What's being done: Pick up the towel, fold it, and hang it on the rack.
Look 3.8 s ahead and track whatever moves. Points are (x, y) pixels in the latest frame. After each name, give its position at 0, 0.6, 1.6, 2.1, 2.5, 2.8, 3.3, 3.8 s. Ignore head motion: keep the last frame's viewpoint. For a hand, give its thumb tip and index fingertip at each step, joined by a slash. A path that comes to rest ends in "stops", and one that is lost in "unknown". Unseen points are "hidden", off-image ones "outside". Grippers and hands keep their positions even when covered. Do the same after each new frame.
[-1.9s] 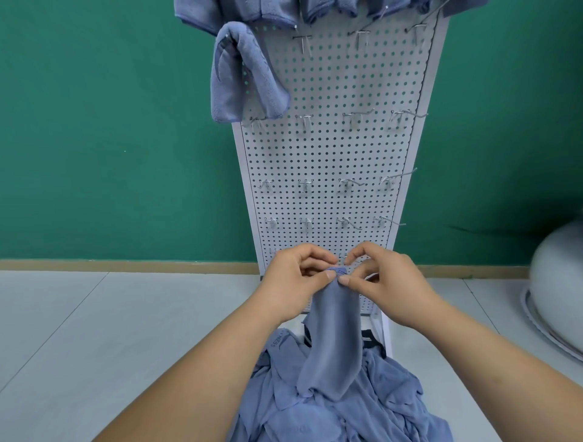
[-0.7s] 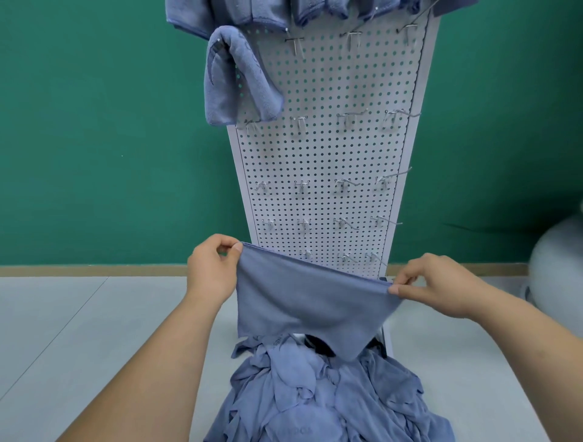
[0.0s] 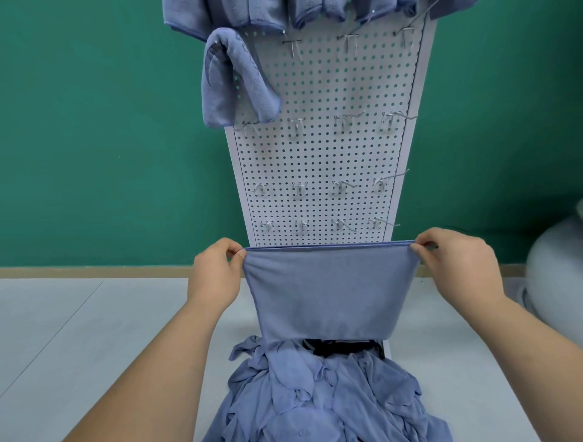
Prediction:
blue towel: (330, 292) (333, 274) (337, 319) (343, 315) (349, 314) (340, 302) (351, 329) (321, 333)
left hand: (239, 251)/(241, 255) (233, 226)/(242, 232) (332, 264)/(334, 261) (327, 272)/(331, 263) (303, 271)/(302, 268) (306, 275)/(303, 271) (303, 286)/(303, 267) (337, 264)/(337, 262)
right hand: (417, 246)/(421, 241) (429, 216)/(420, 227) (343, 265)/(344, 261) (354, 269)/(354, 264) (380, 261)/(379, 260) (380, 277)/(384, 275) (356, 268)/(356, 267) (341, 273)/(332, 267)

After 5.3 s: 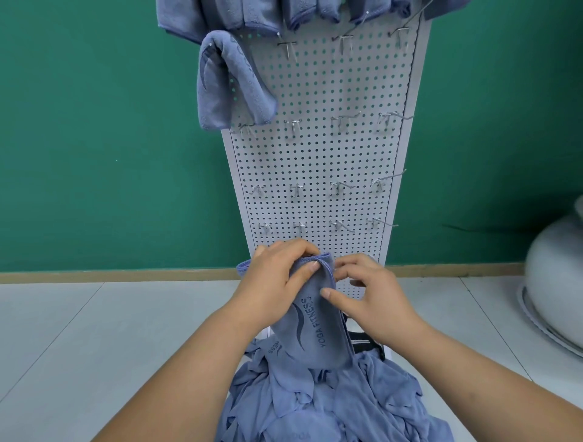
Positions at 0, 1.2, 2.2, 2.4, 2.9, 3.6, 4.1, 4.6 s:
blue towel: (312, 321) (300, 283) (308, 306) (293, 293) (311, 262) (328, 262) (336, 287) (334, 272)
left hand: (315, 260)/(319, 259) (289, 238)/(297, 235) (291, 237)/(298, 231) (256, 225)/(263, 219) (230, 232)/(237, 226) (233, 222)/(236, 227) (255, 263)/(255, 245) (271, 269)/(273, 265)
right hand: (323, 294)/(329, 284) (333, 330)/(317, 301) (330, 330)/(332, 322) (343, 326)/(355, 321) (379, 280)/(385, 267) (406, 231)/(400, 231) (408, 261)/(394, 247) (399, 270)/(393, 264)

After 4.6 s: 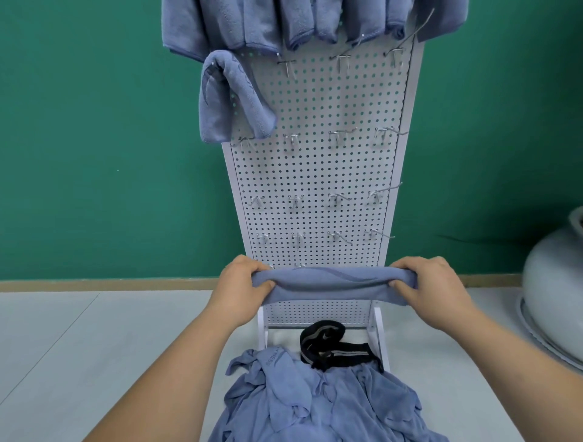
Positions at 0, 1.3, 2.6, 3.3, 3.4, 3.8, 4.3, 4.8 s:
blue towel: (332, 283) (329, 278) (285, 60) (290, 94) (290, 99) stops
left hand: (269, 279)/(271, 276) (315, 273)/(306, 261) (246, 64)/(255, 44) (275, 102)/(275, 113) (276, 118)/(277, 127) (290, 262)/(283, 245) (304, 439)/(304, 410) outside
right hand: (397, 282)/(390, 276) (346, 266)/(348, 261) (306, 40)/(295, 30) (298, 102)/(298, 93) (294, 122)/(298, 100) (311, 265)/(315, 231) outside/(350, 414) outside

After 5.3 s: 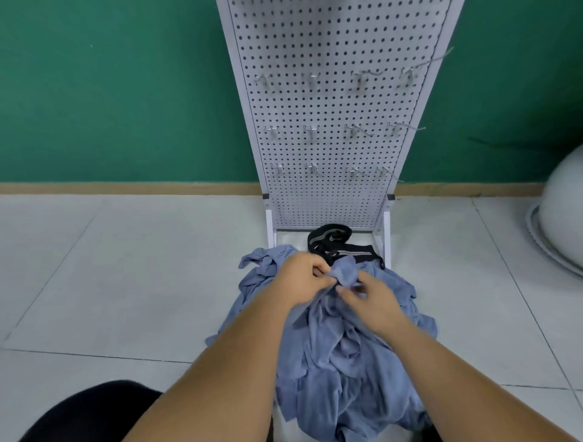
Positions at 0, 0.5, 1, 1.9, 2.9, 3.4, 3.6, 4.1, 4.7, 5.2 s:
blue towel: (335, 314) (359, 219) (364, 251) (361, 256) (350, 220) (364, 250) (352, 241) (355, 237) (348, 220) (363, 228)
left hand: (333, 280)/(330, 281) (359, 131)/(363, 127) (350, 195)/(344, 196) (365, 206)/(357, 204) (272, 164)/(267, 172) (360, 192)/(358, 196) (332, 169)/(333, 175) (355, 194)/(358, 188) (301, 167)/(300, 175) (334, 178)/(333, 168)
right hand: (339, 288)/(342, 286) (383, 127)/(372, 131) (351, 198)/(361, 213) (372, 204)/(371, 210) (433, 189)/(417, 189) (364, 191)/(376, 190) (377, 201)/(385, 202) (362, 195)/(364, 200) (414, 187)/(424, 189) (392, 194)/(375, 175)

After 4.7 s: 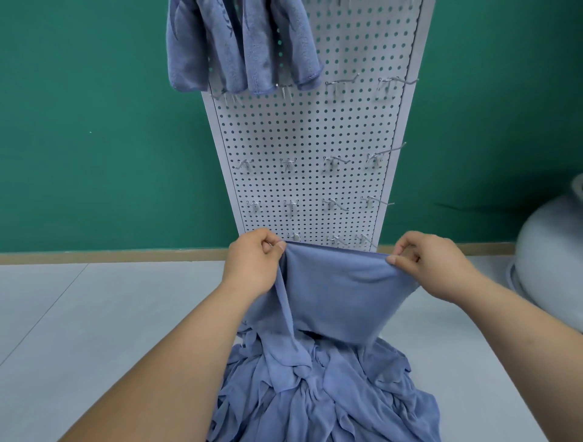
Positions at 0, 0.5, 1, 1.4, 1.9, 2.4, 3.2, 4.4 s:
blue towel: (328, 296) (341, 307) (335, 329) (333, 313) (335, 332) (322, 305) (325, 285) (344, 294)
left hand: (279, 242)/(279, 250) (311, 254)/(310, 244) (339, 257)/(337, 246) (330, 259)/(331, 247) (338, 274)/(335, 269) (260, 232)/(259, 232) (233, 236)/(234, 238) (286, 233)/(284, 242)
right hand: (390, 258)/(399, 261) (368, 269)/(350, 251) (345, 265)/(355, 270) (346, 269)/(341, 262) (342, 277)/(348, 278) (384, 282)/(389, 281) (421, 235)/(423, 236) (396, 221)/(392, 227)

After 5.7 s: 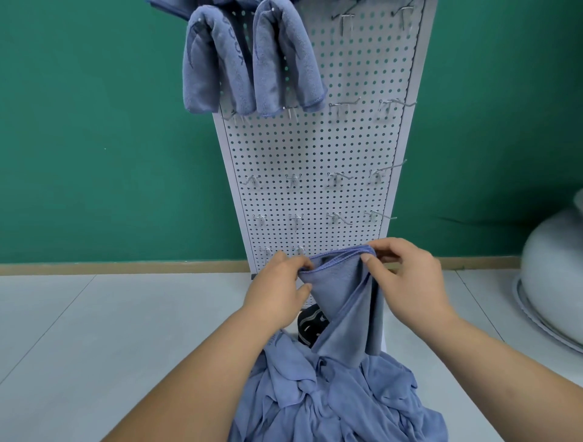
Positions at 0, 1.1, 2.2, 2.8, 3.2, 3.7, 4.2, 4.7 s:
blue towel: (348, 301) (362, 336) (329, 287) (341, 278) (342, 284) (346, 277) (344, 262) (342, 267)
left hand: (310, 282)/(313, 264) (327, 299)/(326, 272) (260, 247)/(265, 251) (260, 238)/(259, 241) (263, 252)/(263, 239) (282, 275)/(285, 275) (268, 238)/(258, 261) (287, 244)/(278, 261)
right hand: (367, 255)/(367, 250) (354, 273)/(350, 270) (387, 296)/(401, 296) (399, 244)/(405, 242) (412, 255)/(399, 248) (406, 274)/(399, 267) (406, 250)/(415, 250) (390, 247)/(399, 247)

